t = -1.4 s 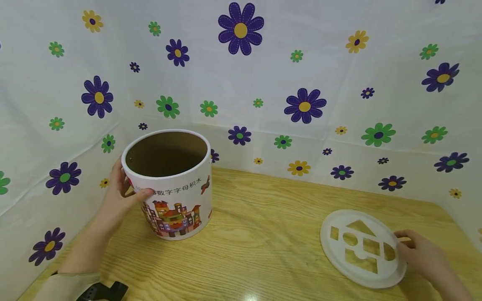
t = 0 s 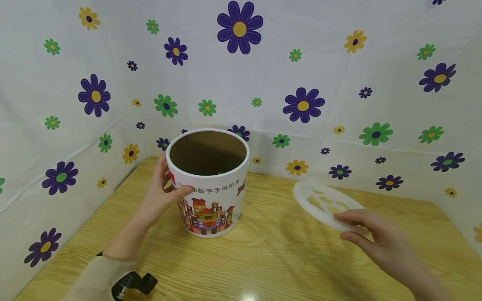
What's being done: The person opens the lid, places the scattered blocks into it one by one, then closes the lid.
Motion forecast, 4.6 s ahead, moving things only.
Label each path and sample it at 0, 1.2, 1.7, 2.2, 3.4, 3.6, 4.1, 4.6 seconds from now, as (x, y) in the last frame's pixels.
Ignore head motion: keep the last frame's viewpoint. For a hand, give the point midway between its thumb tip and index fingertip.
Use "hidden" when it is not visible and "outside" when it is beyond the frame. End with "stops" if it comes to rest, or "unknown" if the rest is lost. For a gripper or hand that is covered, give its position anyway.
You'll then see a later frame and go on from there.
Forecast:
white toy block bucket with colorful castle print: (209, 186) (225, 188) stops
round translucent white lid with shape cutouts: (331, 206) (266, 156) (234, 148) (230, 153) stops
left hand: (186, 167) (205, 168) (205, 168) (202, 160) (208, 155) (207, 155) (202, 157) (204, 170)
right hand: (337, 225) (275, 184) (243, 174) (238, 179) (257, 156) (257, 156) (262, 155) (264, 173)

